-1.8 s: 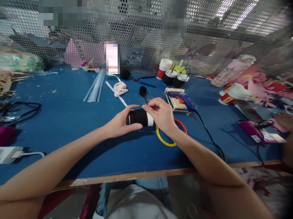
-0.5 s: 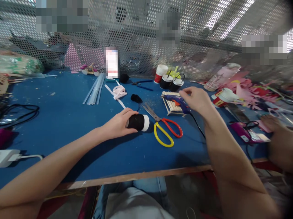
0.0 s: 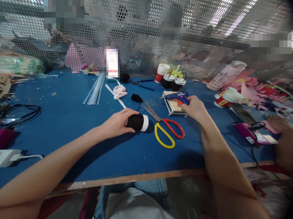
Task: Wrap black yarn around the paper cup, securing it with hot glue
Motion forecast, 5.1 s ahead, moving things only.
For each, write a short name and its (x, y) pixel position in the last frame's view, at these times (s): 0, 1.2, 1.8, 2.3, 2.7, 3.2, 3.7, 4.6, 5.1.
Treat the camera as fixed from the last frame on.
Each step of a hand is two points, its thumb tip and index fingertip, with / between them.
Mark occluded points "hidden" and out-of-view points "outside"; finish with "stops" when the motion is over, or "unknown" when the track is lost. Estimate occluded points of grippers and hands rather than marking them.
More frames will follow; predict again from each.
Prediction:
blue hot glue gun: hidden (167, 113) (166, 117) (166, 118) (164, 120) (162, 123) (165, 119) (165, 120) (163, 113)
left hand: (136, 130)/(139, 114) (135, 125)/(139, 113) (135, 125)/(138, 112) (135, 124)/(137, 112) (135, 124)/(137, 111) (135, 123)/(136, 111) (135, 124)/(137, 112) (135, 125)/(138, 112) (135, 127)/(139, 114)

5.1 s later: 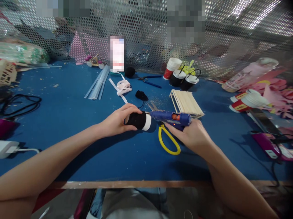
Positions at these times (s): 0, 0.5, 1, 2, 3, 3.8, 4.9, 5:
paper cup wrapped in black yarn: (139, 120) (138, 120) (138, 120) (137, 119) (138, 118) (140, 121) (143, 128) (143, 128)
blue hot glue gun: (173, 118) (173, 120) (174, 120) (174, 125) (191, 100) hidden (194, 103) (194, 103)
small bundle of black yarn: (141, 96) (141, 96) (141, 96) (141, 96) (141, 96) (141, 96) (144, 101) (144, 101)
left hand: (137, 128)/(143, 114) (137, 128)/(142, 114) (137, 128)/(142, 114) (137, 126)/(141, 112) (138, 126)/(139, 111) (140, 130)/(144, 114) (142, 134)/(143, 119) (142, 135)/(143, 119)
right hand: (167, 124)/(175, 129) (168, 125)/(174, 131) (168, 125)/(173, 130) (168, 132)/(173, 133) (184, 109)/(187, 108) (172, 102)/(171, 105) (158, 104)/(160, 110) (158, 104)/(160, 110)

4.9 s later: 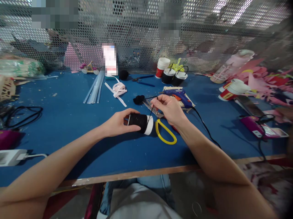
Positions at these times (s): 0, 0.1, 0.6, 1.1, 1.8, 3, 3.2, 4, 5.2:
paper cup wrapped in black yarn: (140, 123) (140, 124) (142, 125) (143, 125) (144, 123) (142, 121) (142, 124) (143, 128) (142, 126)
small bundle of black yarn: (139, 100) (139, 100) (139, 100) (140, 100) (140, 100) (141, 102) (142, 105) (134, 105) (134, 92)
left hand: (140, 128)/(140, 115) (140, 129)/(140, 116) (140, 133)/(142, 116) (141, 135)/(143, 118) (142, 134)/(145, 117) (142, 130)/(142, 113) (142, 133)/(144, 117) (141, 137)/(145, 120) (140, 135)/(143, 118)
right hand: (151, 100)/(153, 105) (150, 100)/(153, 106) (148, 104)/(151, 109) (148, 104)/(151, 109) (147, 107)/(152, 112) (146, 110)/(150, 112) (145, 111)/(148, 113) (136, 91)/(139, 93) (180, 100)/(182, 100)

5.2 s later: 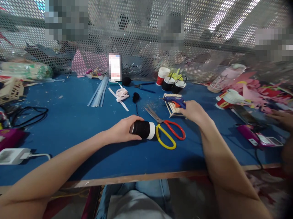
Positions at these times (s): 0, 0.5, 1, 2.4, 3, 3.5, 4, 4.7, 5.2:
paper cup wrapped in black yarn: (143, 130) (142, 127) (140, 124) (139, 123) (139, 124) (140, 126) (140, 126) (139, 125) (138, 123)
blue hot glue gun: (177, 101) (177, 96) (173, 115) (172, 125) (172, 121) (172, 118) (170, 117) (173, 120) (172, 123)
left hand: (142, 138)/(145, 122) (139, 135)/(143, 119) (138, 132)/(141, 116) (137, 131)/(141, 116) (136, 132)/(142, 117) (136, 132)/(143, 119) (136, 131)/(143, 120) (136, 132)/(143, 119) (136, 131)/(140, 117)
right hand: (179, 107)/(181, 107) (176, 107)/(178, 104) (166, 124)/(168, 127) (168, 129)/(167, 129) (168, 127)/(168, 130) (167, 125)/(167, 128) (165, 124)/(171, 129) (167, 127)/(173, 132) (167, 129)/(168, 133)

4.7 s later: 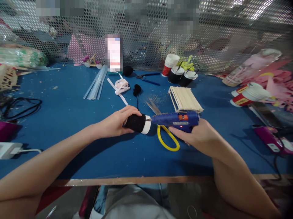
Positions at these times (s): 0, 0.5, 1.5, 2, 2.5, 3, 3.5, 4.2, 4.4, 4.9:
paper cup wrapped in black yarn: (138, 123) (137, 121) (138, 118) (138, 120) (144, 130) (141, 131) (140, 131) (144, 136) (144, 134) (145, 137)
blue hot glue gun: (179, 120) (177, 124) (190, 92) (180, 93) (185, 101) (181, 94) (189, 91) (190, 98) stops
small bundle of black yarn: (137, 90) (137, 90) (137, 90) (137, 90) (137, 90) (137, 90) (137, 90) (137, 95) stops
left hand: (134, 130)/(142, 117) (134, 130)/(139, 114) (135, 127)/(138, 110) (136, 128)/(141, 112) (140, 139)/(146, 122) (137, 140)/(143, 123) (137, 140)/(143, 123) (139, 144)/(148, 129) (140, 145)/(146, 124) (141, 148)/(146, 126)
right hand: (170, 128)/(177, 133) (170, 130)/(172, 134) (185, 100)/(187, 103) (179, 95)/(186, 98) (152, 106)/(150, 118) (179, 94)/(184, 91) (190, 97)/(192, 102) (139, 116)/(138, 118) (149, 111)/(146, 112) (153, 107)/(154, 112)

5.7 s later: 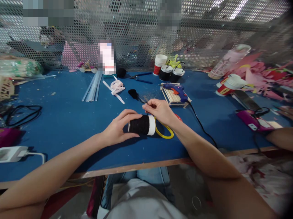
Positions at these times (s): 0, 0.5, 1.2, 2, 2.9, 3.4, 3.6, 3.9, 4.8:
paper cup wrapped in black yarn: (142, 125) (142, 124) (142, 124) (135, 114) (139, 126) (136, 120) (135, 119) (134, 117) (131, 116)
blue hot glue gun: (178, 90) (178, 90) (178, 90) (178, 90) (178, 90) (178, 90) (176, 89) (173, 93) (162, 109)
left hand: (139, 135)/(143, 117) (139, 134)/(143, 117) (140, 135)/(142, 116) (137, 126)/(133, 106) (139, 133)/(142, 113) (137, 127)/(138, 112) (136, 126)/(137, 110) (135, 124)/(134, 109) (131, 117)/(130, 109)
right hand: (142, 107)/(148, 111) (142, 106)/(150, 112) (141, 109)/(148, 113) (140, 110)/(144, 115) (137, 95)/(129, 107) (180, 83)/(182, 86) (178, 95)/(183, 96) unknown

